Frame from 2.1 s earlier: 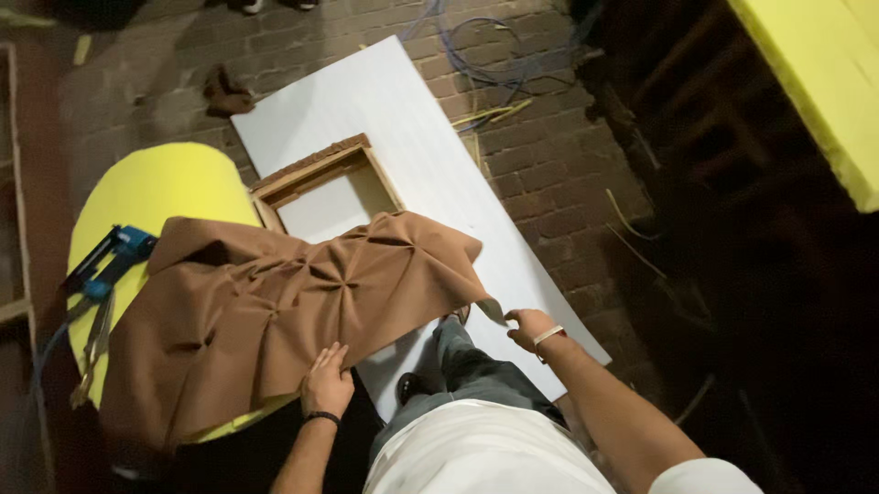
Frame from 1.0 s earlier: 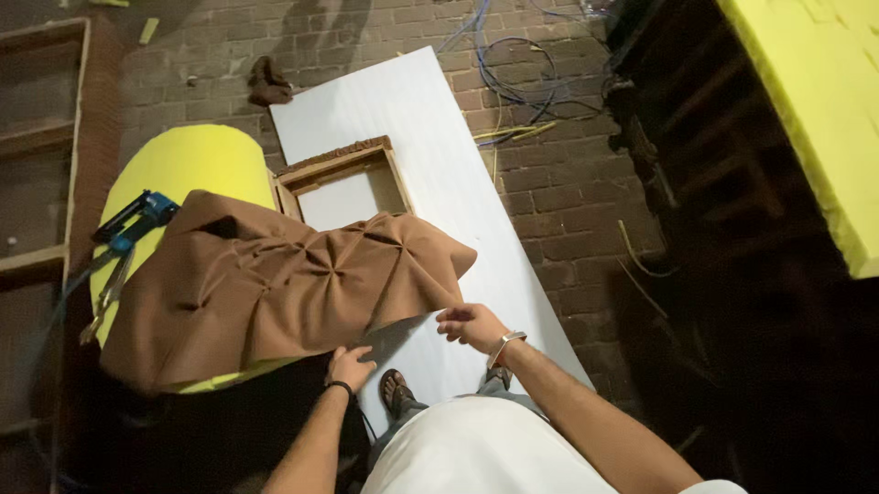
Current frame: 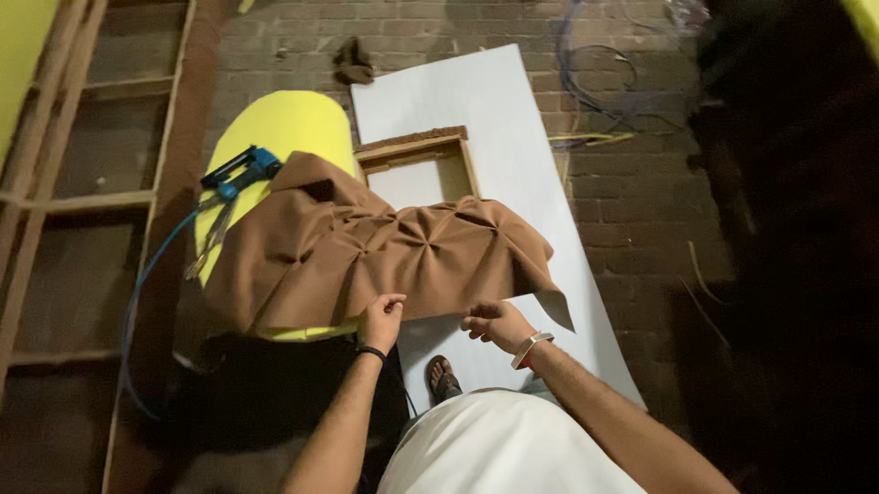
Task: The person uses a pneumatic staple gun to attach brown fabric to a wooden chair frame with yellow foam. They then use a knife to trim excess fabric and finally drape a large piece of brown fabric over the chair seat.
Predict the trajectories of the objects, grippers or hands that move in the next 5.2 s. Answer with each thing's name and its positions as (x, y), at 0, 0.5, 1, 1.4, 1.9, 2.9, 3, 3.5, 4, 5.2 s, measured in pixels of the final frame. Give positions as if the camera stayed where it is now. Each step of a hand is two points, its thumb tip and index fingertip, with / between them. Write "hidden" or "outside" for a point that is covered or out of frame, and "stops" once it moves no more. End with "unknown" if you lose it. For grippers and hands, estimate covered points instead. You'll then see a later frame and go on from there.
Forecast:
left hand: (402, 298)/(404, 291) (452, 284)/(455, 280) (498, 282)/(503, 278) (508, 280)/(511, 276) (541, 280)/(546, 277) (622, 323)/(627, 323) (612, 317)/(617, 316) (574, 303)/(580, 303) (510, 284)/(516, 282) (474, 274)/(479, 269)
right hand: (468, 320)/(467, 321) (512, 300)/(509, 312) (545, 315)/(543, 309) (556, 308)/(561, 292) (605, 322)/(600, 327) (666, 383)/(663, 377) (656, 375)/(653, 368) (614, 353)/(614, 349) (564, 322)/(561, 317) (518, 300)/(516, 297)

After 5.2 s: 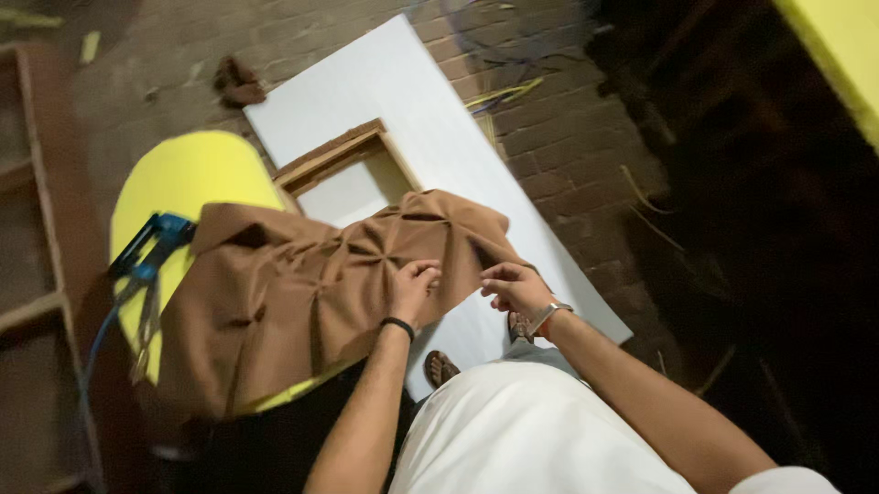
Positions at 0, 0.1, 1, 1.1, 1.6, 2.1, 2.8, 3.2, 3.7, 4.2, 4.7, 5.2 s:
left hand: (435, 268)/(439, 261) (429, 266)/(432, 259) (358, 303)/(357, 296) (360, 318)/(358, 312) (330, 340)/(330, 333) (285, 334)/(284, 326) (282, 361)/(290, 336) (276, 372)/(280, 350) (275, 377)/(278, 352) (275, 360)/(286, 352) (302, 383)/(312, 374) (309, 377)/(316, 370)
right hand: (487, 283)/(484, 279) (480, 279)/(478, 277) (416, 232)/(413, 232) (411, 240)/(407, 241) (389, 261)/(386, 262) (362, 298)/(360, 295) (375, 315)/(376, 311) (379, 312)/(379, 312) (391, 319)/(391, 318) (402, 320)/(403, 322) (400, 316)/(400, 319) (397, 301)/(398, 302)

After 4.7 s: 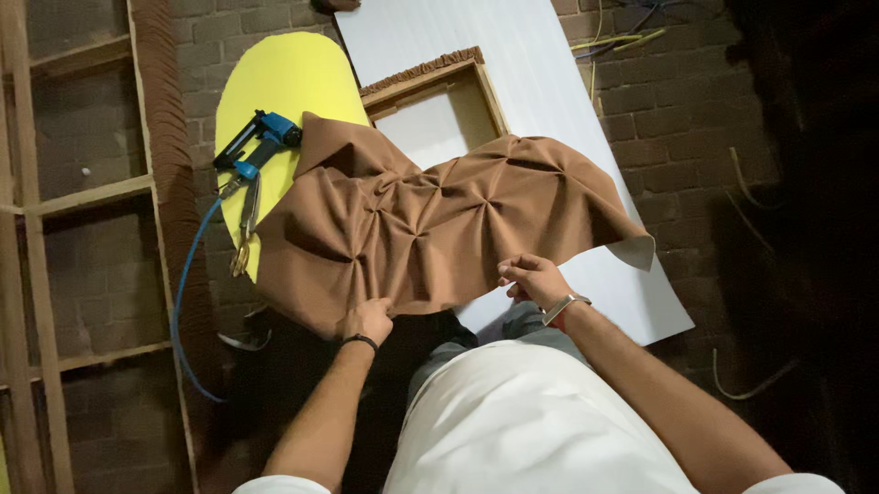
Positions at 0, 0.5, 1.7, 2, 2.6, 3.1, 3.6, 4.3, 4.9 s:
brown tufted fabric: (429, 226) (427, 223) (419, 217) (422, 217) (423, 217) (414, 212) (409, 216) (414, 214) (418, 213)
left hand: (382, 313)/(391, 306) (388, 308)/(395, 303) (388, 301)/(397, 297) (390, 300)/(398, 296) (395, 289)/(400, 299) (397, 289)/(393, 296) (401, 299)/(396, 293) (450, 269)/(437, 254) (451, 272)/(436, 255)
right hand: (504, 267)/(501, 270) (502, 251)/(500, 252) (482, 241)/(481, 242) (487, 235)/(485, 243) (506, 246)/(506, 252) (510, 193)/(497, 190) (529, 177)/(515, 170) (549, 155)/(542, 145) (493, 203)/(483, 193)

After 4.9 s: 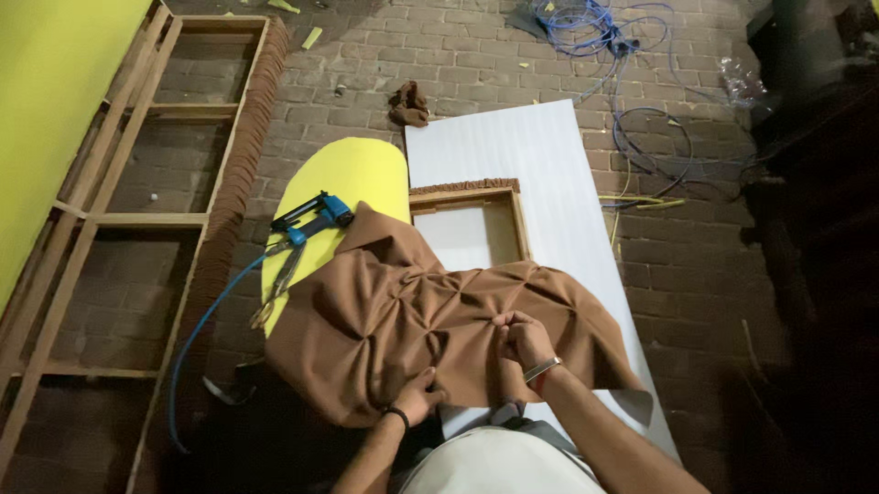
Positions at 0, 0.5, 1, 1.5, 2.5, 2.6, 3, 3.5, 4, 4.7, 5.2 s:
left hand: (453, 386)/(443, 365) (419, 411)/(413, 375) (417, 402)/(413, 371) (413, 396)/(410, 373) (407, 400)/(403, 380) (408, 401)/(403, 381) (421, 384)/(407, 370) (461, 328)/(444, 309) (459, 313)/(441, 296) stops
right hand: (507, 332)/(499, 321) (472, 344)/(464, 337) (481, 309)/(480, 319) (540, 259)/(536, 273) (541, 308)/(538, 307) (538, 313)/(536, 311) (548, 324)/(547, 317) (499, 325)/(500, 301) (510, 326)/(509, 307) stops

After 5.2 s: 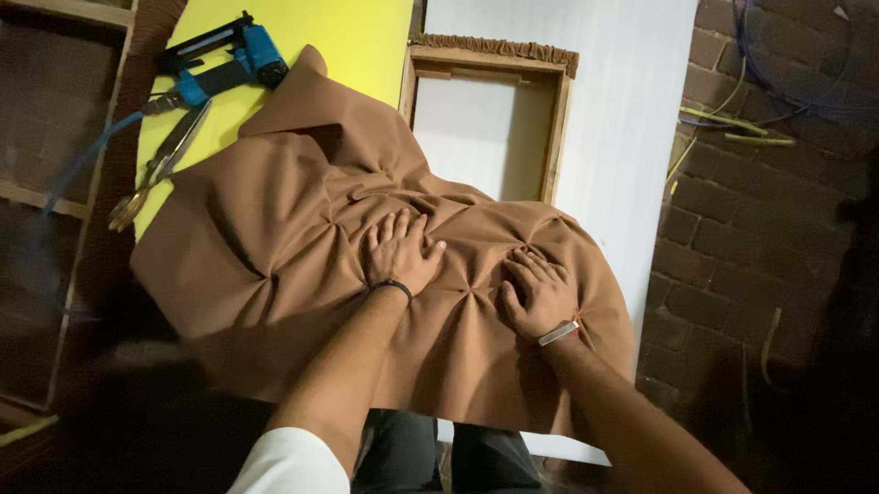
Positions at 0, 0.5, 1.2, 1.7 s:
left hand: (441, 245)/(421, 213) (456, 260)/(431, 219) (453, 319)/(448, 276) (458, 313)/(449, 268)
right hand: (506, 286)/(509, 261) (513, 278)/(520, 243) (477, 327)/(495, 285) (481, 317)/(499, 276)

